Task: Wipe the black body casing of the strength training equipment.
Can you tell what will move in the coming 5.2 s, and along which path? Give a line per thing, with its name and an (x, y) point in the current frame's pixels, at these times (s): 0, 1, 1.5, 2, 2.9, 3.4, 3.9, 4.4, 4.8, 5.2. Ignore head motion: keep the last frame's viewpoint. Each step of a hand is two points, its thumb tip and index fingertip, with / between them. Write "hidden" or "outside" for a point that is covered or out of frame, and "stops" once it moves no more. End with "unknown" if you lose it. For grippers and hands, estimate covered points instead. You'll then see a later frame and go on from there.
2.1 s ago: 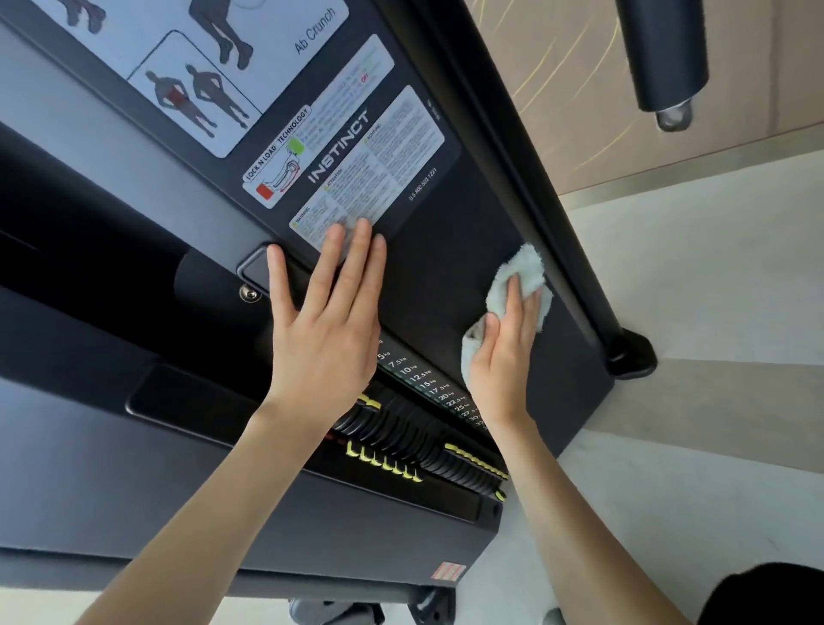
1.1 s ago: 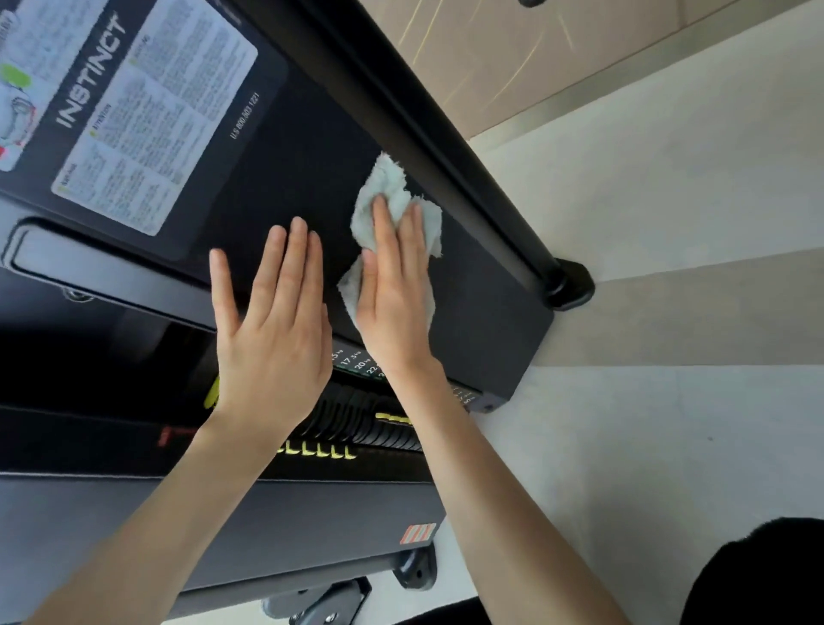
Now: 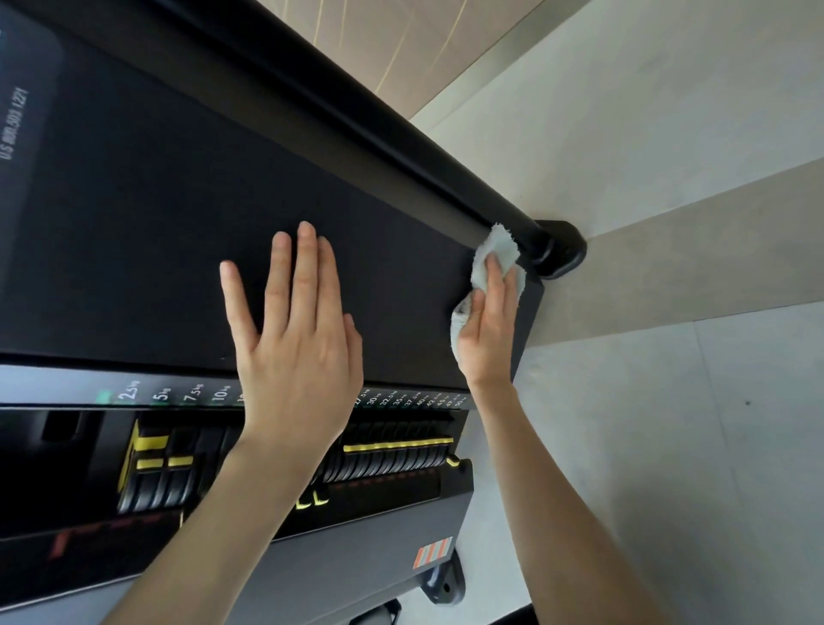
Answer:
light blue-green cleaning cloth: (489, 290) (385, 321) (361, 300) (420, 318) (243, 270) (371, 286) (241, 199) (195, 277) (434, 248) (508, 299)
left hand: (335, 302)/(306, 231) (277, 332)/(255, 261) (265, 344)/(249, 272) (213, 351)/(204, 274) (94, 365)/(54, 273) (114, 345)/(30, 254) (137, 325)/(59, 230) (39, 352)/outside (175, 325)/(114, 237) (180, 321)/(117, 234)
right hand: (477, 287)/(485, 260) (337, 312)/(382, 266) (325, 293)/(349, 249) (396, 306)/(415, 271) (182, 262)/(210, 194) (340, 287)/(349, 240) (175, 195)/(178, 119) (139, 300)/(102, 235) (411, 244)/(415, 212) (490, 291)/(512, 268)

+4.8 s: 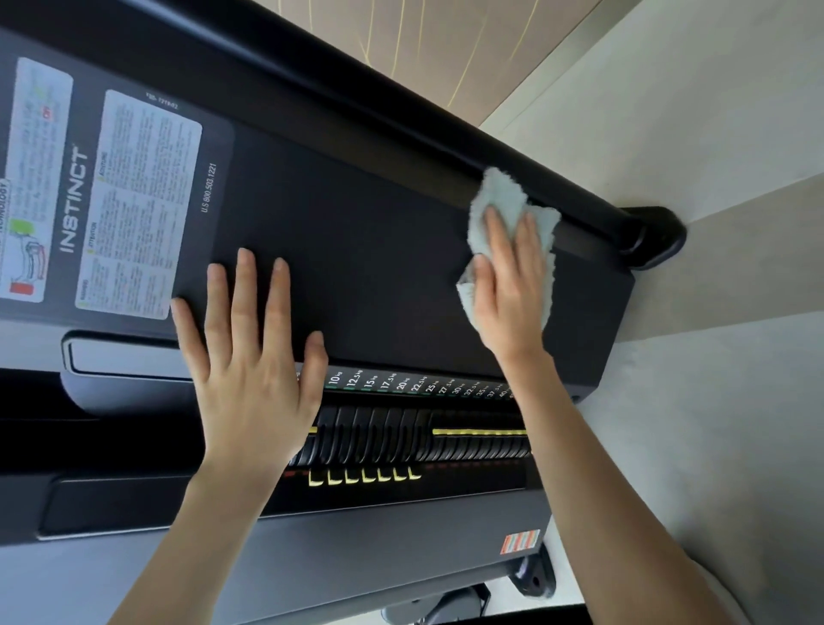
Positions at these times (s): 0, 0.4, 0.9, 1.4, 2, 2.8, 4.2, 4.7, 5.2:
light blue-green cleaning cloth: (511, 247) (591, 293) (543, 340) (281, 243) (474, 168) hidden hidden hidden hidden
left hand: (304, 324)/(264, 260) (307, 320)/(266, 257) (295, 331)/(259, 270) (229, 345)/(184, 283) (363, 244)/(312, 190) unknown
right hand: (488, 246)/(492, 215) (571, 286)/(596, 261) (529, 321)/(553, 299) (233, 265)/(232, 210) (484, 174)/(471, 141) unknown

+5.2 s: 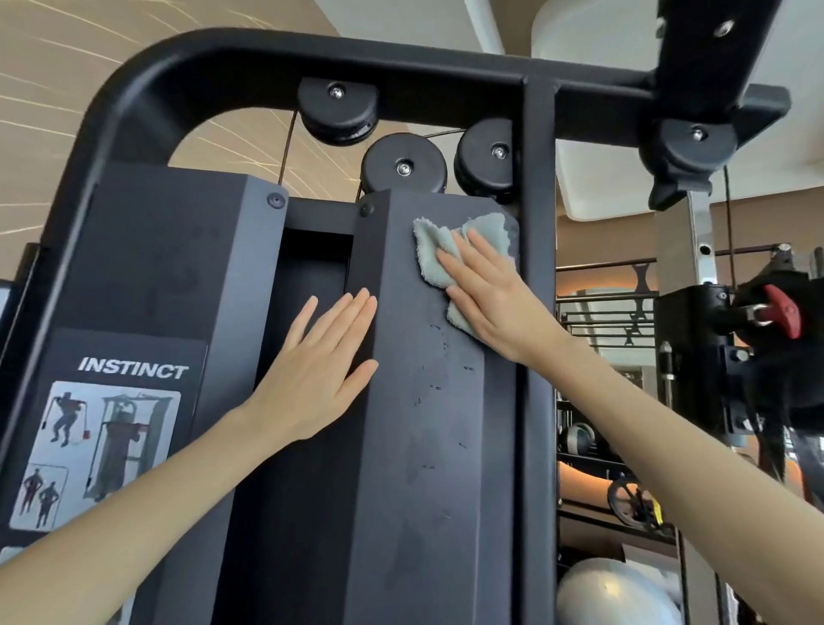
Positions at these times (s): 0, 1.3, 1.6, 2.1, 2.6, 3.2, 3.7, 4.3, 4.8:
light blue-green cleaning cloth: (463, 265) (433, 311) (445, 268) (433, 256) (429, 255) (444, 266) (436, 341) (436, 368) (436, 399)
left hand: (370, 356)/(366, 301) (366, 419)/(359, 349) (365, 473)/(363, 348) (359, 483)/(358, 354) (360, 477)/(357, 363) (357, 469)/(358, 357) (355, 472)/(350, 381) (354, 512)/(343, 413) (351, 545)/(347, 422)
right hand: (451, 283)/(445, 250) (407, 324)/(404, 289) (407, 273)/(409, 242) (394, 258)/(394, 236) (392, 257)/(396, 234) (408, 265)/(410, 239) (400, 346)/(400, 310) (401, 376)/(395, 340) (407, 410)/(393, 377)

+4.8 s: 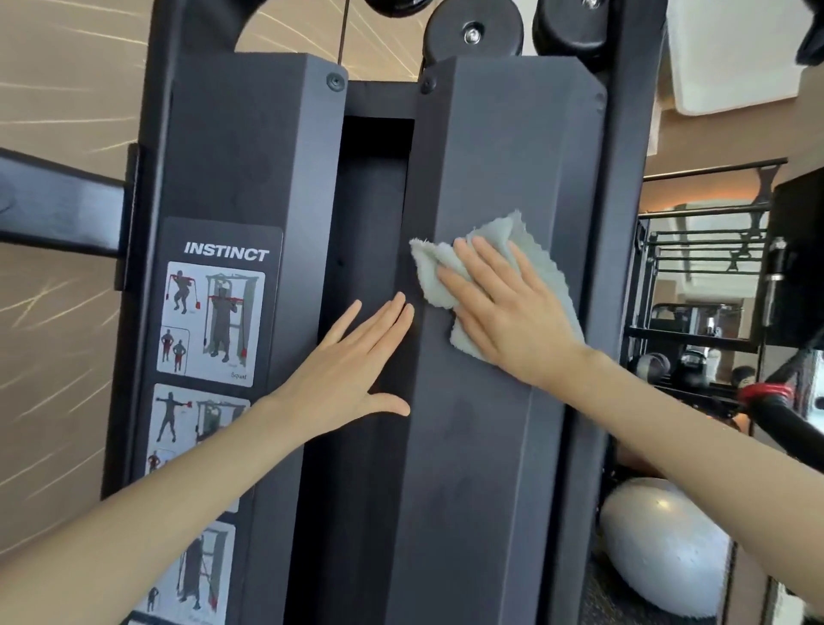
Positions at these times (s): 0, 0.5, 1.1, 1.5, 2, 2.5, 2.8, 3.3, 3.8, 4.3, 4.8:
light blue-green cleaning cloth: (496, 286) (488, 373) (485, 411) (485, 441) (485, 438) (490, 420) (466, 539) (468, 568) (466, 540) (484, 442) (484, 399)
left hand: (412, 408)/(408, 306) (402, 448)/(404, 327) (394, 511)/(397, 384) (391, 509)/(393, 403) (387, 513)/(390, 421) (388, 516)/(391, 426) (382, 556)/(386, 459) (380, 560)/(386, 459) (374, 568)/(383, 464) (377, 575)/(383, 470) outside/(372, 601)
right hand: (465, 296)/(453, 265) (462, 381)/(445, 345) (460, 422)/(441, 381) (450, 450)/(444, 405) (452, 438)/(454, 391) (464, 420)/(463, 374) (448, 553)/(421, 509) (447, 589)/(424, 540) (451, 570)/(422, 513) (461, 455)/(444, 414) (461, 409)/(444, 375)

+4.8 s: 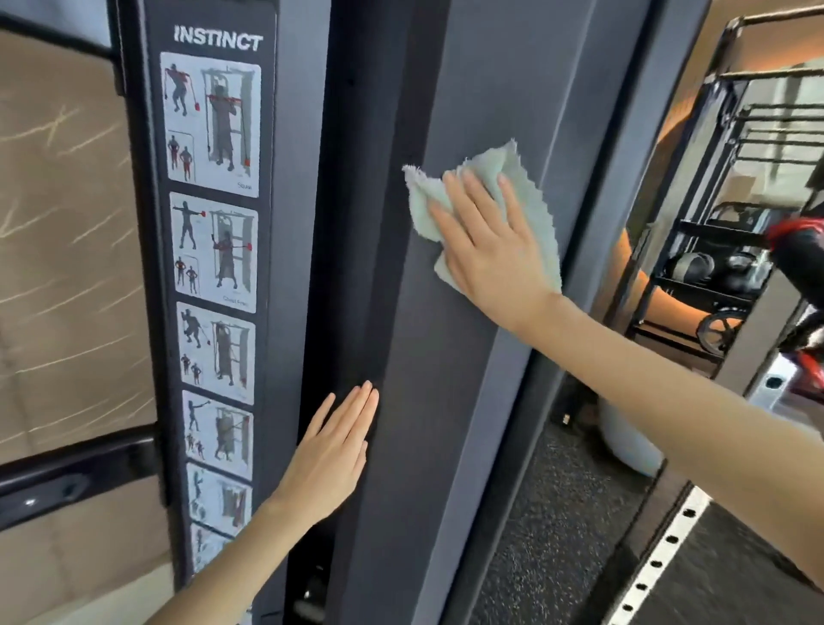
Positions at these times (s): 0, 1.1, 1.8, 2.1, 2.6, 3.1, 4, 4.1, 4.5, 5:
light blue-green cleaning cloth: (485, 219) (443, 335) (425, 397) (409, 475) (429, 454) (584, 230) (528, 408) (514, 457) (520, 425) (498, 490)
left hand: (362, 437)/(371, 393) (363, 552)/(360, 484) (350, 553)/(353, 510) (360, 555)/(354, 509) (383, 526)/(371, 478) (448, 440)/(446, 389) (445, 501)/(448, 450) (443, 504)/(447, 452) (433, 526)/(430, 480) (423, 563)/(421, 518)
right hand: (461, 228)/(448, 193) (423, 352)/(406, 313) (404, 412)/(393, 384) (400, 488)/(383, 465) (416, 478)/(399, 452) (576, 252)/(577, 214) (510, 421)/(510, 393) (495, 475)/(496, 448) (508, 449)/(501, 412) (490, 497)/(482, 483)

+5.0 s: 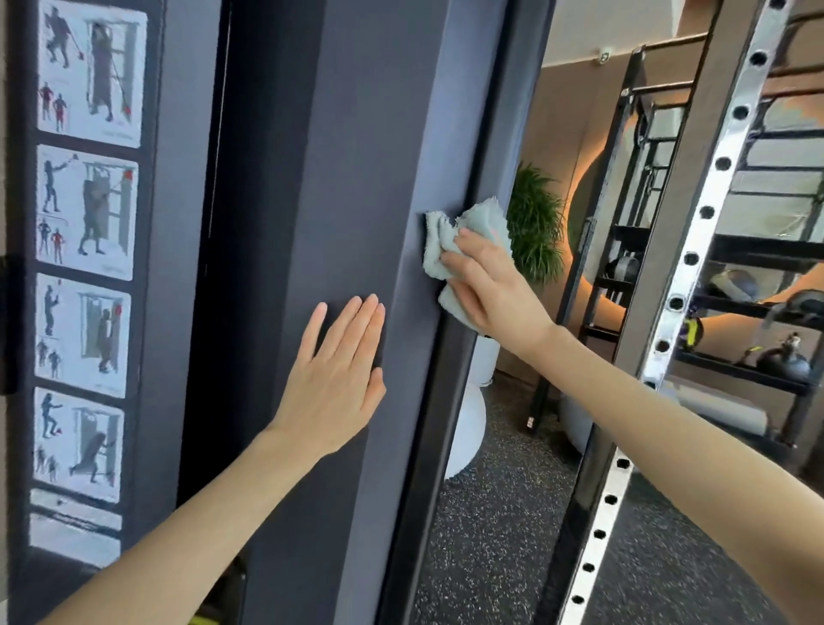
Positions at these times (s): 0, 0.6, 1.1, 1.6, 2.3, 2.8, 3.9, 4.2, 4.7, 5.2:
light blue-green cleaning cloth: (466, 258) (440, 375) (429, 418) (419, 456) (401, 537) (404, 502) outside outside (379, 619) (389, 402)
left hand: (371, 360)/(369, 306) (354, 440)/(353, 385) (362, 441)/(352, 390) (363, 445)/(352, 390) (363, 447)/(350, 394) (361, 445)/(350, 392) outside outside outside (277, 550)/(277, 485)
right hand: (456, 271)/(446, 252) (427, 393)/(425, 383) (420, 433)/(416, 425) (394, 484)/(393, 446) (392, 557)/(388, 551) (394, 525)/(397, 513) outside outside outside/(364, 624) (388, 411)/(375, 398)

